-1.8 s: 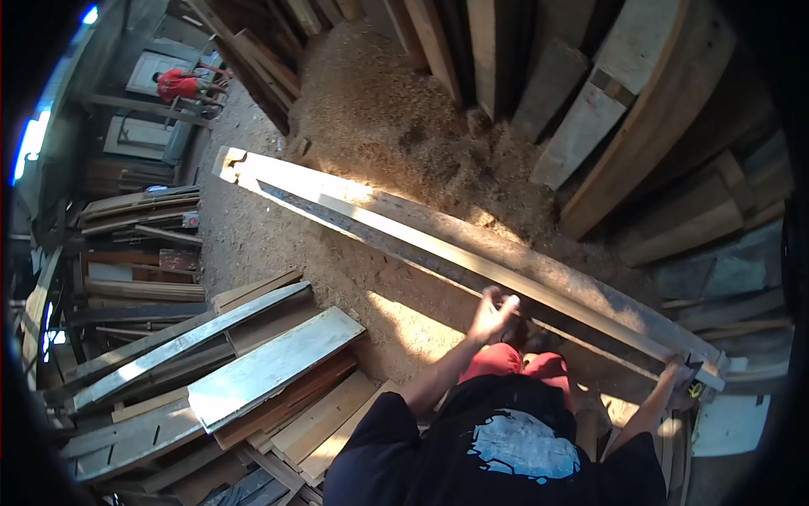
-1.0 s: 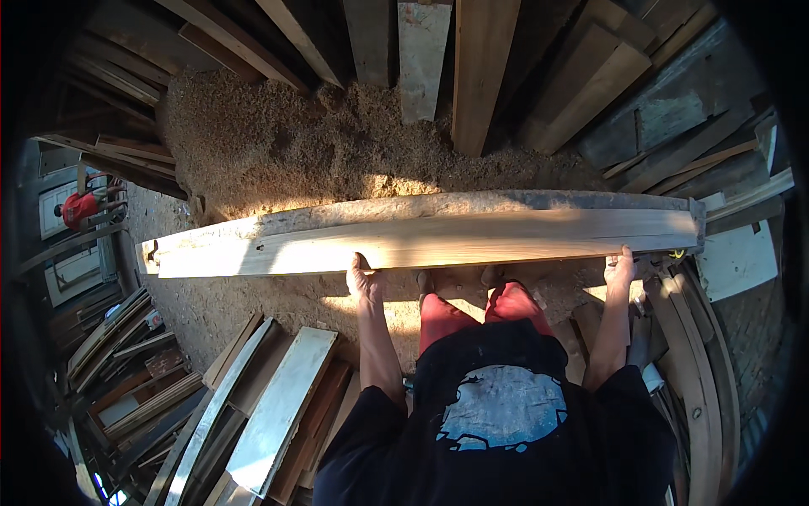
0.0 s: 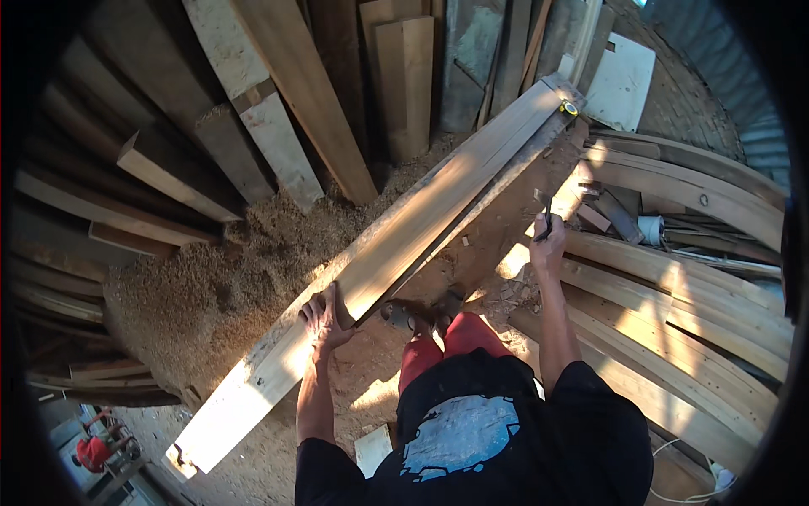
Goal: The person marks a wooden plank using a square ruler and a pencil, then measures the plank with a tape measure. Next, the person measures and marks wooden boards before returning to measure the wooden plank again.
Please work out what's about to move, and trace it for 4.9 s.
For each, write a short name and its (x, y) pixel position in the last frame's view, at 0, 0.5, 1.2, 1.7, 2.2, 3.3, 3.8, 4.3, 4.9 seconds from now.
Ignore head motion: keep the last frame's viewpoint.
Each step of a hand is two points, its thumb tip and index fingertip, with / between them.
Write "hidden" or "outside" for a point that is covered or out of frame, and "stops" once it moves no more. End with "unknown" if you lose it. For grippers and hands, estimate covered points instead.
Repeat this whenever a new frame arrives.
metal try square with black handle: (547, 215) (507, 197) (383, 280) (375, 250) (379, 249) (377, 248) (378, 246) (377, 245) (364, 263)
black pencil: hidden (550, 264) (416, 321) (403, 294) (406, 292) (421, 297) (445, 280) (430, 270) (402, 287)
left hand: (350, 331)/(331, 284) (355, 324)/(334, 275) (366, 315)/(342, 274) (391, 301)/(394, 266) (397, 300)/(398, 268) (396, 296)/(400, 268) (394, 299)/(403, 268) (394, 300)/(402, 269) (383, 310)/(385, 279)
right hand: (541, 214)/(543, 217) (539, 245)/(535, 243) (406, 311)/(403, 313) (391, 284)/(393, 288) (396, 279)/(397, 283) (413, 280)/(412, 283) (431, 271)/(429, 271) (418, 269)/(419, 272) (391, 293)/(393, 296)

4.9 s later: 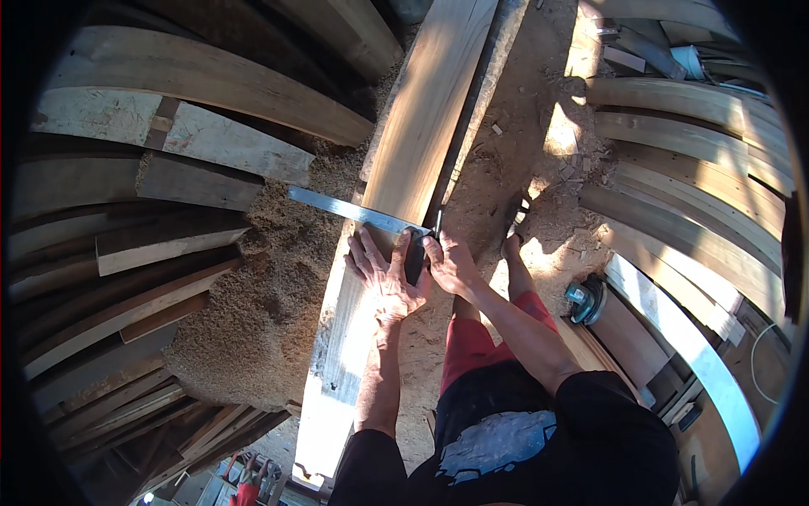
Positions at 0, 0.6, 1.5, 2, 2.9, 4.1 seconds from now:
metal try square with black handle: (377, 219) (370, 242) (368, 242) (455, 195) (373, 247) (367, 241)
black pencil: (437, 224) (434, 250) (436, 247) (520, 223) (428, 269) (422, 265)
left hand: (424, 266)/(408, 229) (419, 285)/(403, 248) (428, 291)/(384, 251) (419, 240)/(373, 203) (417, 292)/(382, 250) (413, 287)/(403, 251)
right hand: (426, 239)/(432, 239) (418, 270)/(420, 271) (423, 263)/(425, 266) (502, 231)/(494, 238) (421, 277)/(425, 276) (415, 269)/(415, 271)

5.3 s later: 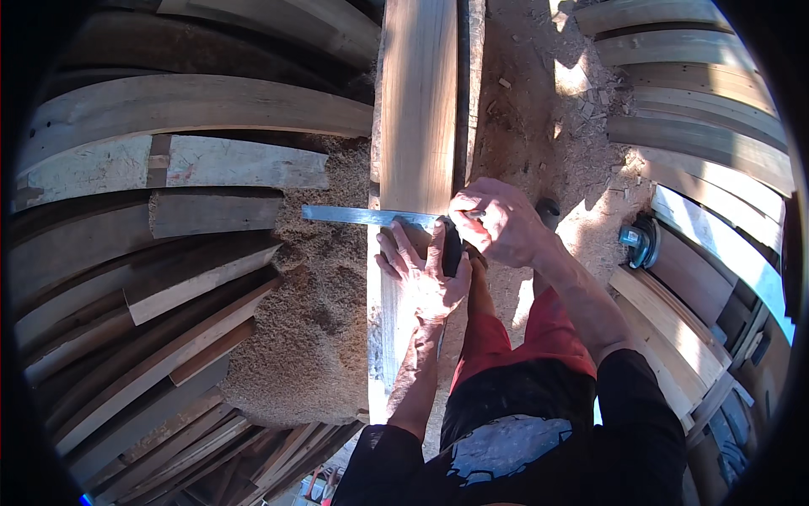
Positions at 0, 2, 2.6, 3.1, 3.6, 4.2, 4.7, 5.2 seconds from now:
long light wooden plank: (415, 200) (438, 180) (390, 205) (420, 222) (420, 165) stops
metal try square with black handle: hidden (479, 238) (488, 208) (469, 253) (402, 257) (413, 208) (410, 201) (409, 199)
black pencil: (470, 214) (495, 191) (494, 192) (476, 230) (441, 238) (442, 203) (429, 204) (431, 204)
right hand: (462, 219)/(461, 213) (467, 202)/(479, 215) (464, 199)/(476, 206) (476, 239)/(465, 233) (436, 249)/(445, 245) (439, 217)/(433, 191) (433, 217)/(419, 191) (438, 213)/(419, 192)

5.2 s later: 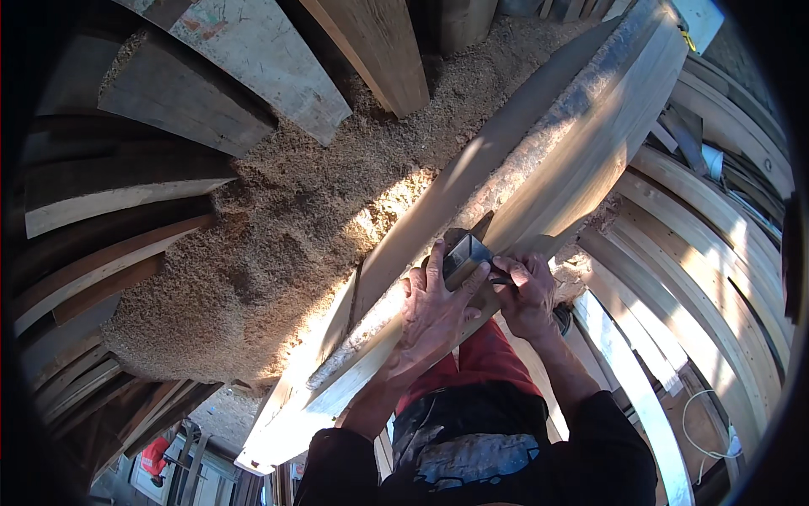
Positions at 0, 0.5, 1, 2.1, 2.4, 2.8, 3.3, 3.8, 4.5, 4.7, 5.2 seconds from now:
metal try square with black handle: (473, 250) (473, 250) (473, 251) (480, 257) (471, 284) (441, 304) (433, 296) (437, 291) (439, 291) (447, 298) (444, 296)
black pencil: (501, 275) (500, 274) (504, 272) (545, 286) (530, 277) (464, 304) (444, 316) (447, 314) (452, 309) (508, 318) (503, 332)
left hand: (476, 315)/(486, 269) (475, 315)/(489, 268) (475, 314)/(488, 268) (474, 312)/(487, 266) (464, 328)/(467, 285) (442, 350)/(435, 312) (444, 348)/(433, 315) (435, 347)/(435, 319) (436, 346)/(441, 313) (437, 346)/(447, 307) (437, 345)/(445, 306)
right hand: (498, 283)/(500, 259) (496, 281)/(500, 259) (503, 279)/(507, 259) (528, 279)/(523, 269) (517, 281)/(517, 284) (470, 312)/(472, 293) (451, 322)/(450, 299) (453, 317)/(453, 299) (459, 315)/(459, 298) (477, 318)/(476, 303) (472, 318)/(469, 306)

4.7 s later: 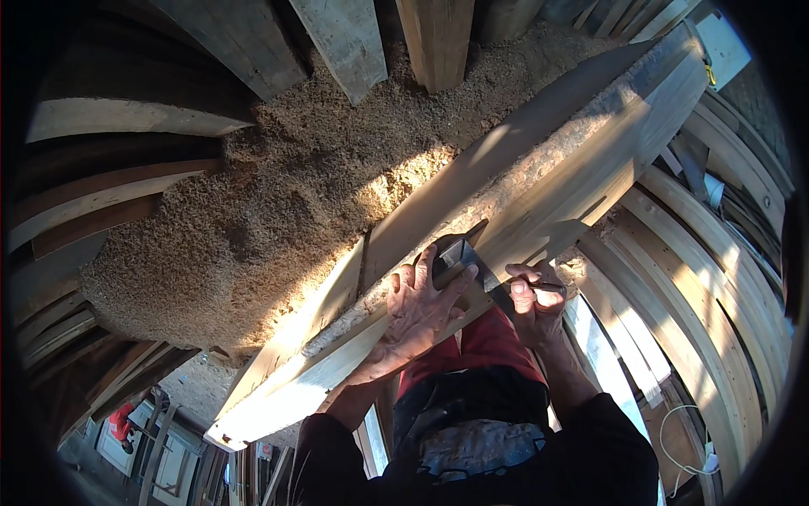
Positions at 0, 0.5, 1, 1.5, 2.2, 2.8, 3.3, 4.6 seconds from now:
long light wooden plank: (512, 237) (512, 237) (512, 237) (497, 255) (502, 192) (484, 206) (506, 203) (578, 137)
metal try square with black handle: (475, 264) (478, 266) (488, 292) (540, 324) (582, 277) (601, 273) (644, 302) hidden
black pencil: (541, 286) (534, 300) (536, 319) (524, 286) (508, 242) (525, 235) (600, 258) (741, 128)
left hand: (458, 315)/(476, 272) (458, 313)/(474, 271) (452, 315)/(452, 277) (490, 354)/(481, 318) (432, 315)/(405, 244) (418, 302)/(386, 244) (438, 318)/(425, 294) (622, 147)/(614, 115)
right hand: (511, 283)/(510, 269) (504, 284)/(502, 272) (516, 304)/(511, 308) (500, 299)/(496, 299) (492, 252)/(500, 246) (513, 244)/(527, 240) (592, 263)/(588, 264) (741, 137)/(739, 134)

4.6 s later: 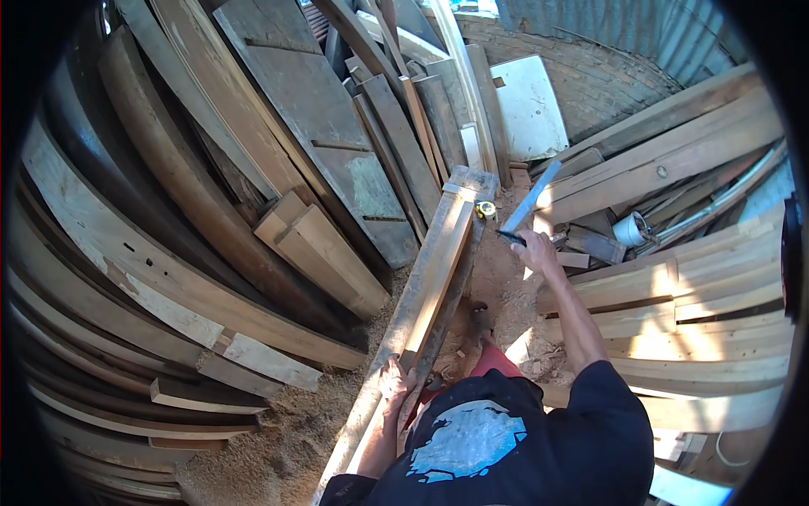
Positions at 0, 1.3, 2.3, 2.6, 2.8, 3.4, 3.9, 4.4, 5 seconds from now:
long light wooden plank: (402, 373) (400, 382) (322, 502) stops
metal try square with black handle: (526, 205) (455, 185) (463, 201) (463, 201) (463, 201) hidden hidden hidden hidden
black pencil: (511, 237) hidden (432, 345) (414, 453) (418, 484) (355, 493) outside outside outside
yellow tape measure: (485, 210) hidden (455, 342) (430, 443) (431, 467) (358, 489) (331, 499) outside outside
left hand: (413, 370)/(396, 357) (412, 375)/(404, 372) (432, 401)/(403, 407) (449, 456)/(446, 451) (437, 478)/(439, 469) outside outside outside outside
right hand: (513, 248)/(517, 241) (490, 222)/(486, 199) (439, 336)/(446, 351) (427, 455)/(428, 448) (434, 487)/(424, 475) (366, 491)/(363, 490) outside/(331, 503) outside outside

